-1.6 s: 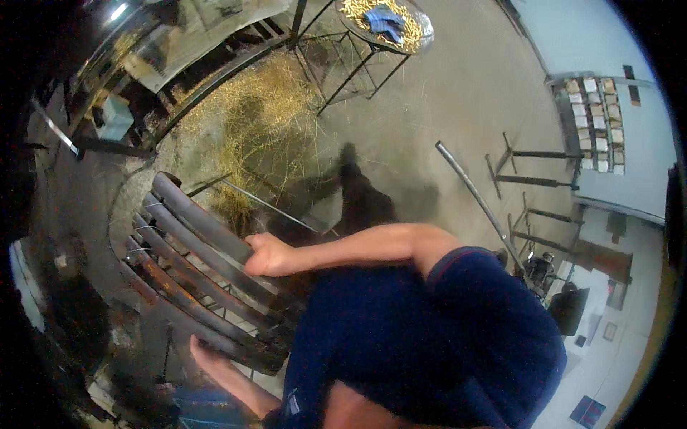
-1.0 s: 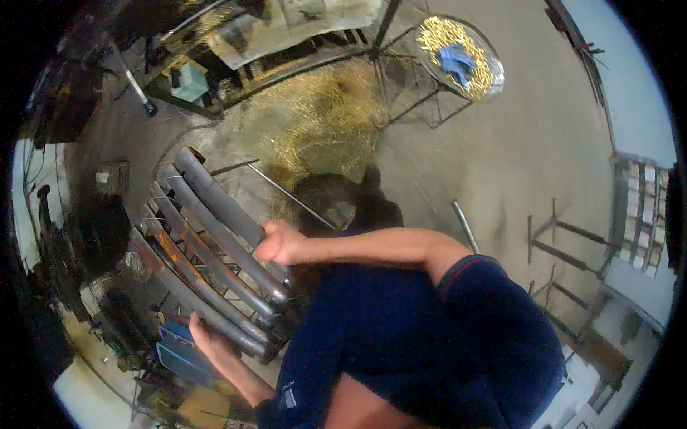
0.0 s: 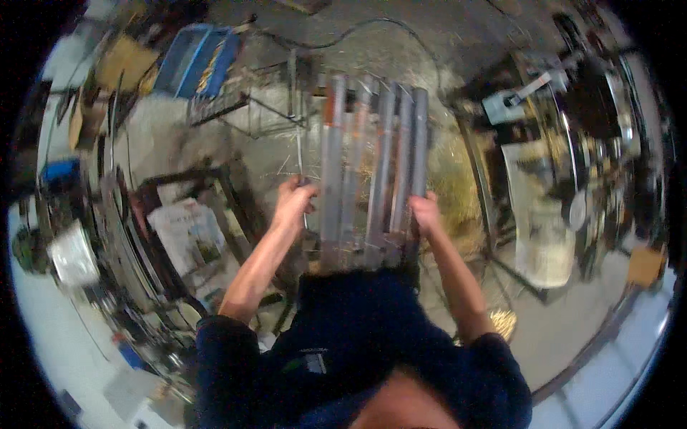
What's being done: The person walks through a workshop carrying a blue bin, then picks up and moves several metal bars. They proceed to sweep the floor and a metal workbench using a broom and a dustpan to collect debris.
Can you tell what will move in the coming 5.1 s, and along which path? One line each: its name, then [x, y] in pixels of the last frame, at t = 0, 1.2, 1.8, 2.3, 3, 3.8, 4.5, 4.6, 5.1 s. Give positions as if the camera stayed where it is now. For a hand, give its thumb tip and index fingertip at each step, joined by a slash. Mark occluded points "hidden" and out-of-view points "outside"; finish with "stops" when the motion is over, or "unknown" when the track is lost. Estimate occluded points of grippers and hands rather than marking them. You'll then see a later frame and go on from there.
slatted metal stool: [370, 172] [426, 161] [448, 188] [442, 195] [412, 223] [450, 255] [491, 246] [487, 246] [453, 234]
left hand: [319, 186]/[318, 179] [370, 180]/[367, 167] [400, 190]/[399, 180] [395, 184]/[395, 170] [369, 204]/[372, 193] [410, 237]/[407, 220] [454, 233]/[452, 220] [449, 233]/[446, 220] [420, 221]/[420, 212]
right hand: [414, 195]/[412, 192] [470, 199]/[469, 194] [482, 229]/[479, 225] [464, 244]/[468, 242] [428, 269]/[426, 270] [457, 298]/[452, 298] [498, 290]/[500, 286] [495, 289]/[496, 283] [471, 271]/[470, 271]

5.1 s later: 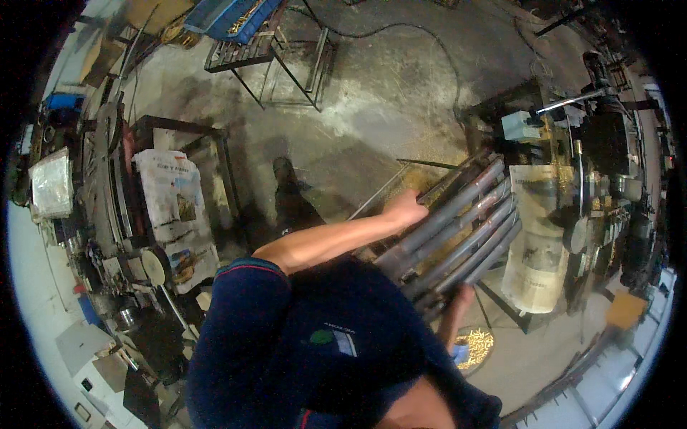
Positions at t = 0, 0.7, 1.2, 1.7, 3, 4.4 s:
slatted metal stool: [451, 236] [459, 232] [449, 190] [409, 94] [396, 61] hidden
left hand: [421, 211]/[421, 204] [421, 214]/[418, 204] [405, 168]/[408, 160] [360, 81]/[358, 82] [166, 118]/[166, 107] unknown
right hand: [461, 280]/[459, 280] [474, 277]/[470, 282] [468, 250]/[466, 250] [448, 129]/[451, 134] [392, 112]/[395, 106] [135, 73]/[123, 73]

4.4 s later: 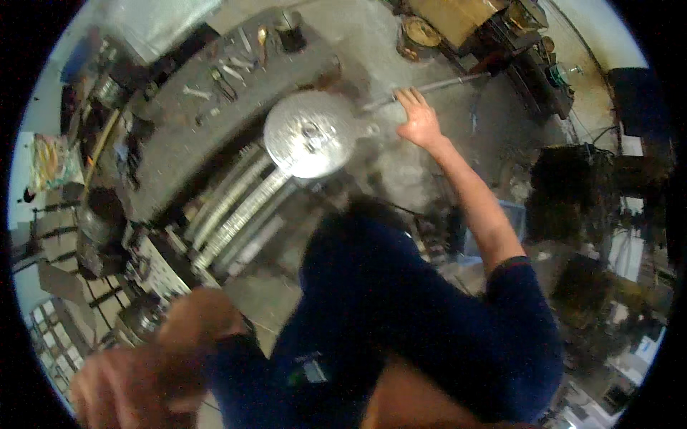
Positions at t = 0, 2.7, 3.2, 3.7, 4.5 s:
right hand: [402, 129]/[397, 98] [280, 404]/[253, 393] outside outside [263, 428]/[259, 426]

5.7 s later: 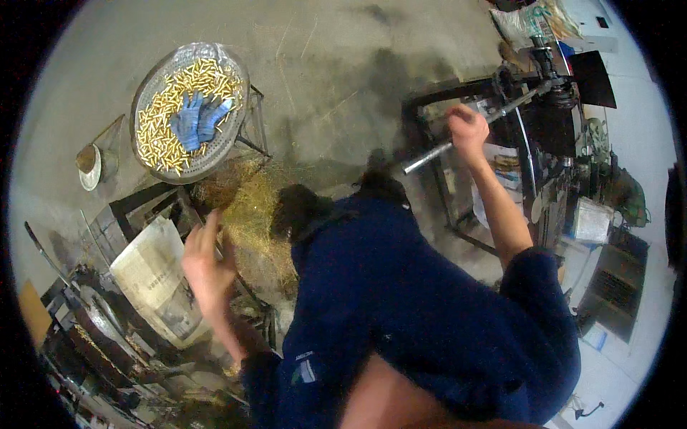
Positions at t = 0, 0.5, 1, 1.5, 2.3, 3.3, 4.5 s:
left hand: [225, 237]/[216, 214] [210, 233]/[204, 211] [306, 117]/[314, 93] [413, 75]/[420, 75] outside outside outside
right hand: [452, 118]/[451, 112] [447, 121]/[447, 119] [440, 131]/[445, 125] [435, 146]/[441, 139] unknown

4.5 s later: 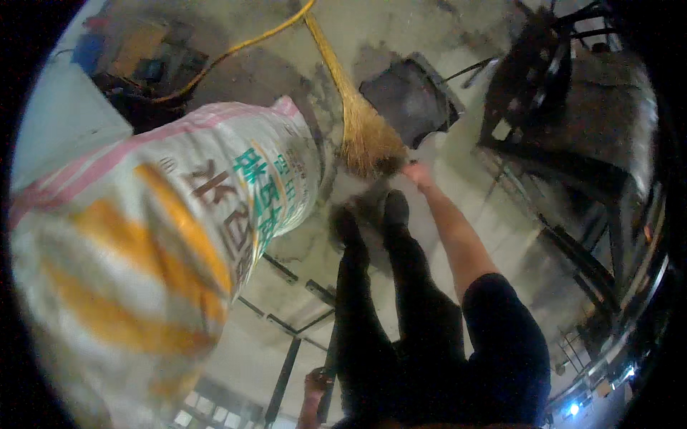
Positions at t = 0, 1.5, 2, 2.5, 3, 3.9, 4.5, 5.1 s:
straw broom: [352, 107] [392, 183] [419, 208] [435, 329] [405, 359] [452, 365] [501, 354] [526, 354]
dark long-handled dustpan: [410, 99] [410, 99] [410, 99] [410, 99] [425, 102] [432, 241] [469, 286] [511, 282]
left hand: [324, 371]/[327, 370] [410, 341]/[419, 323] [455, 358]/[456, 346] [445, 189]/[445, 176] [458, 76]/[461, 73] [480, 303]/[483, 292] [478, 339]/[478, 333] [506, 341]/[502, 336]

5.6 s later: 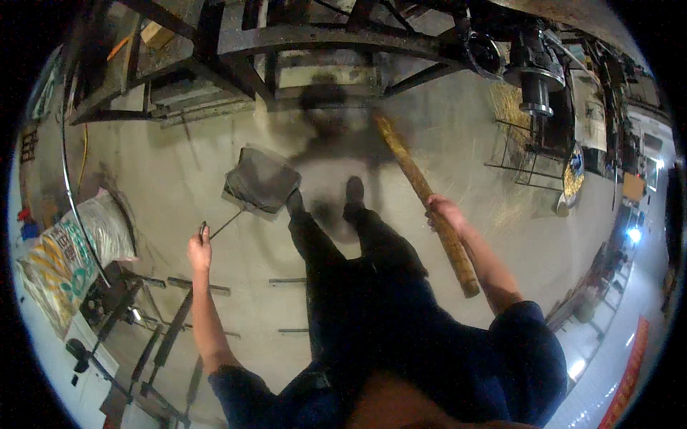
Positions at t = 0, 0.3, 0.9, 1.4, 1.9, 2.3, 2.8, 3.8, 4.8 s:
straw broom: [422, 191] [428, 182] [405, 186] [379, 196] [388, 139] [330, 106] [316, 116] [333, 104] [321, 65]
dark long-handled dustpan: [261, 182] [272, 186] [296, 159] [286, 168] [277, 168] [269, 169] stops
left hand: [207, 227]/[205, 231] [245, 224]/[241, 222] [290, 195]/[287, 190] [286, 192]/[283, 188] [254, 205]/[252, 200] [256, 208]/[247, 199] [294, 160]/[292, 161] [328, 151]/[324, 151] [339, 109]/[334, 107]
right hand: [436, 209]/[431, 204] [444, 210]/[440, 204] [399, 200]/[397, 195] [415, 227]/[409, 222] [420, 169]/[414, 166] [329, 117]/[327, 116] [317, 113]/[317, 112] [336, 109]/[335, 109] [320, 69]/[319, 70]

